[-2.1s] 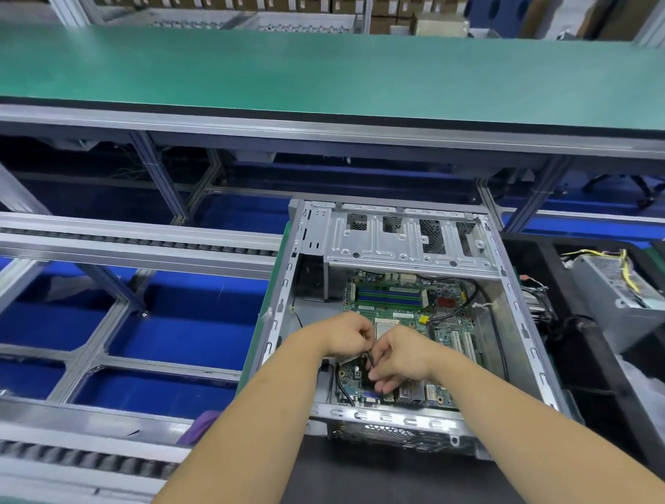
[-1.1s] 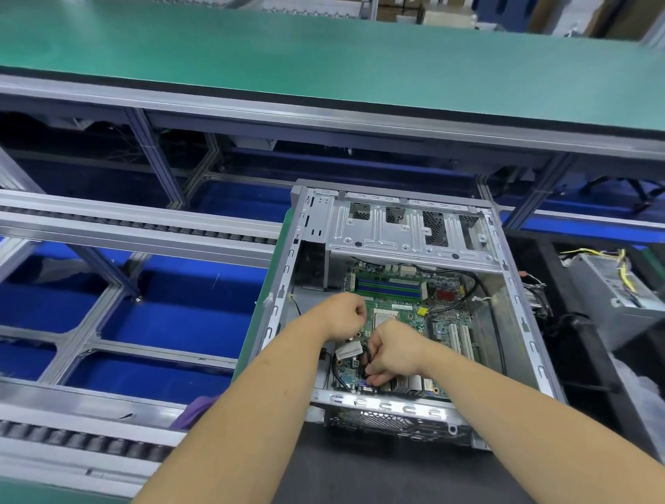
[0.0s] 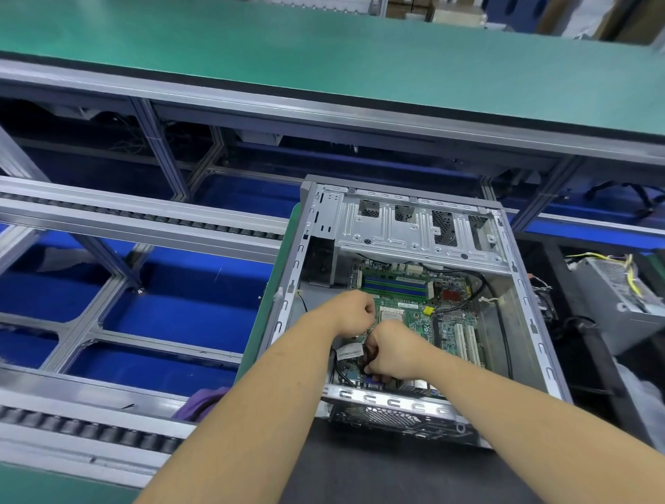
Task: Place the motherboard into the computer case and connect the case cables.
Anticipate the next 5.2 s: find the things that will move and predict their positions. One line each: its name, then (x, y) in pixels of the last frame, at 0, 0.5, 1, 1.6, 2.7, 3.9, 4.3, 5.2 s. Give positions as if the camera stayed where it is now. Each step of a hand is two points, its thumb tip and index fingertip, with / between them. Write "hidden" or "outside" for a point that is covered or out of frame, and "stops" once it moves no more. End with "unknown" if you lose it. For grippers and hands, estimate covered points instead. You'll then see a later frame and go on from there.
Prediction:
green motherboard: (415, 323) (415, 323) (415, 323) (415, 323) (415, 323) (413, 332) (412, 341) (411, 357)
short black cable with white label: (348, 353) (347, 353) (343, 354) (338, 355) (358, 343) (420, 314) stops
left hand: (365, 315)/(368, 323) (365, 317)/(369, 324) (367, 317)/(371, 324) (368, 318)/(372, 325) (361, 302)/(363, 308) (363, 289)/(354, 276) (359, 293)/(354, 282) (360, 307)/(358, 286)
right hand: (370, 369)/(381, 369) (381, 369)/(381, 372) (369, 372)/(384, 366) (370, 369)/(380, 368) (367, 374)/(389, 362) (467, 339)/(465, 334) (464, 349)/(463, 352) (451, 363)/(463, 354)

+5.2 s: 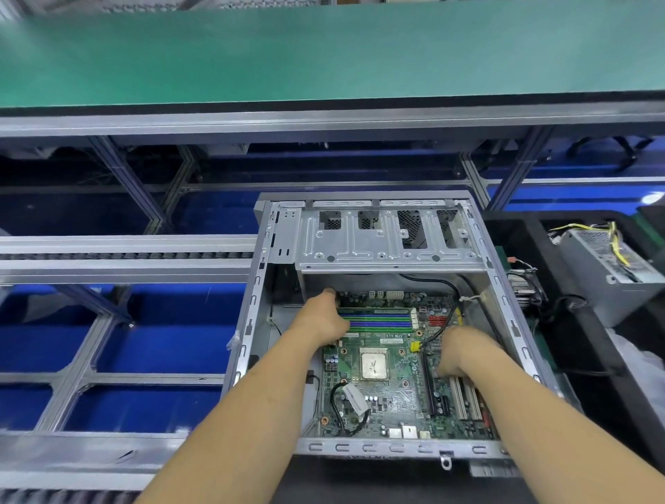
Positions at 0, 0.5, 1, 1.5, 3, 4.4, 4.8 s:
left hand: (338, 323)/(334, 299) (339, 318)/(334, 296) (336, 303)/(323, 307) (336, 301)/(329, 317) (345, 297)/(329, 309) (346, 299)/(336, 311) (346, 299)/(336, 311)
right hand: (440, 367)/(453, 355) (451, 356)/(452, 354) (414, 296)/(421, 316) (403, 302)/(424, 323) (372, 435)/(418, 426) (391, 431)/(421, 416) (401, 427)/(426, 427)

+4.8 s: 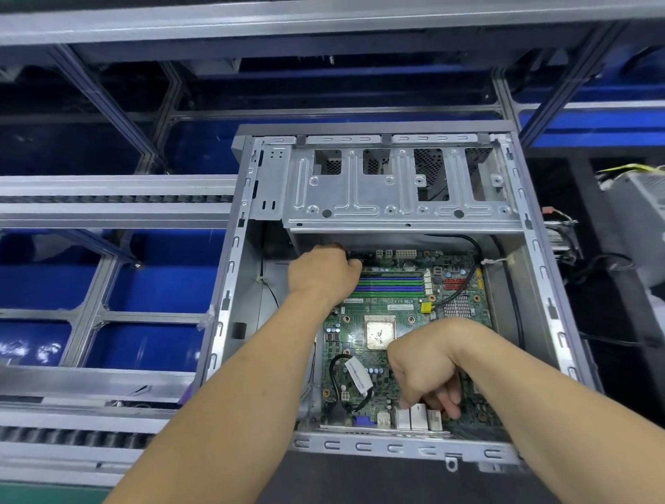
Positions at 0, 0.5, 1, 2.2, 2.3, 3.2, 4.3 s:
left hand: (347, 256)/(336, 269) (348, 256)/(337, 269) (325, 266)/(326, 271) (315, 284)/(330, 273) (318, 282)/(331, 273) (312, 281)/(314, 269) (316, 292)/(323, 264)
right hand: (402, 398)/(429, 402) (405, 398)/(429, 401) (425, 284)/(425, 293) (426, 283)/(429, 269) (427, 285)/(422, 259) (445, 288)/(445, 293) (440, 277)/(416, 229)

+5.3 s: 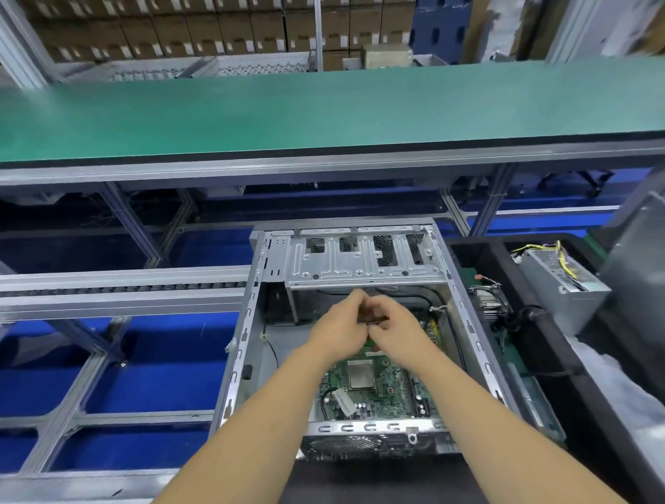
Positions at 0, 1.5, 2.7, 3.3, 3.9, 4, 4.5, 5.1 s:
black case cable with yellow connector: (374, 319) (420, 333) (381, 337) (421, 294) (436, 295) (441, 293) (414, 314) (414, 314)
thin black case cable: (273, 353) (273, 353) (273, 353) (273, 353) (273, 353) (273, 353) (308, 370) (285, 392)
left hand: (358, 328)/(372, 316) (410, 349)/(408, 338) (384, 370)/(389, 367) (420, 318)/(416, 323) (436, 342)/(424, 337) (441, 354)/(430, 348) (293, 386)/(289, 382) (296, 387)/(299, 373)
right hand: (374, 327)/(357, 311) (444, 291)/(426, 287) (367, 317)/(377, 330) (440, 251)/(434, 245) (443, 254)/(435, 244) (443, 255)/(435, 244) (442, 253)/(438, 242) (444, 258)/(447, 256)

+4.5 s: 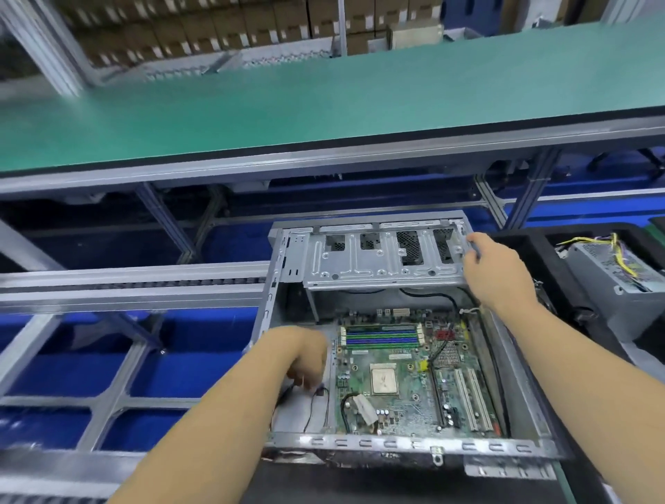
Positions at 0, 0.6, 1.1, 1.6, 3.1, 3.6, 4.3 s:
black case cable with yellow connector: (448, 338) (448, 338) (448, 338) (448, 338) (448, 338) (448, 338) (398, 312)
thin black case cable: (311, 400) (312, 402) (323, 366) (351, 335) (349, 363) (396, 314) (367, 359)
left hand: (313, 389)/(308, 385) (317, 389)/(320, 374) (333, 319)/(335, 322) (302, 321)/(311, 314) (386, 347)/(387, 339) (391, 315)/(392, 315) (396, 305)/(395, 302)
right hand: (473, 250)/(470, 237) (476, 255)/(480, 253) (365, 311)/(368, 302) (363, 350)/(360, 343) (372, 322)/(374, 315) (427, 325)/(427, 334) (377, 358)/(374, 361)

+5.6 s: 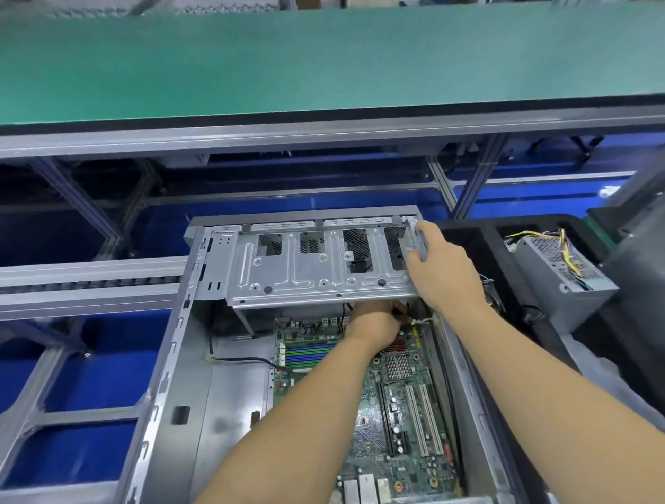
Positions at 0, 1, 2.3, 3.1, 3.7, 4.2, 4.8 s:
thin black case cable: (272, 365) (277, 364) (276, 363) (264, 364) (232, 373) stops
left hand: (401, 316)/(401, 319) (397, 318)/(391, 323) (394, 319)/(399, 316) (362, 328)/(368, 325) (330, 391)/(334, 383) (303, 385)/(308, 389) (356, 371)/(356, 370)

